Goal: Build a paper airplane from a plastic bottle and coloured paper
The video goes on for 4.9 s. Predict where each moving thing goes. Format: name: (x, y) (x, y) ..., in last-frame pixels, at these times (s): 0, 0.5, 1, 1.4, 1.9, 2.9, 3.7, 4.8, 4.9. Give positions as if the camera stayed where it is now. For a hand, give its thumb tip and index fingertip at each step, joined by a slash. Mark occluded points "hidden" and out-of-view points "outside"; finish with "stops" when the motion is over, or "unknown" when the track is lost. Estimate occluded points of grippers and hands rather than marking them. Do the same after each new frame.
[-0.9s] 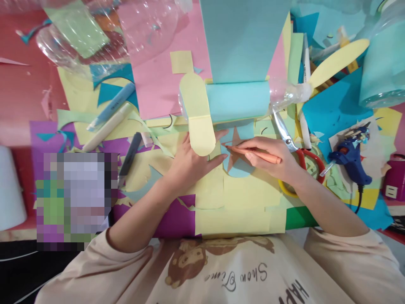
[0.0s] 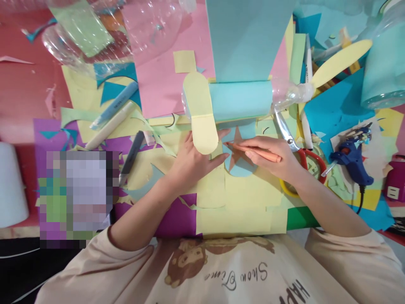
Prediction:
orange marker pen: (255, 152) (257, 152) (258, 151) (259, 151) (258, 154) (262, 150) (262, 149) (261, 154) (266, 153)
right hand: (247, 154)/(238, 149) (248, 154)/(240, 151) (248, 153)/(240, 150) (249, 153)/(241, 151) (248, 155)/(239, 155) (251, 150)/(244, 149) (252, 150)/(245, 148) (252, 155)/(245, 155) (256, 153)/(248, 151)

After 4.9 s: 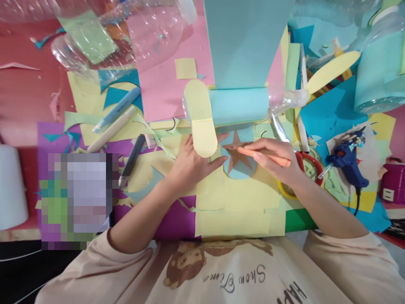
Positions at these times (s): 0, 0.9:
orange marker pen: (263, 156) (321, 121)
left hand: (224, 156)/(226, 134) (204, 136)/(200, 115)
right hand: (254, 155)/(246, 154) (295, 131)/(316, 104)

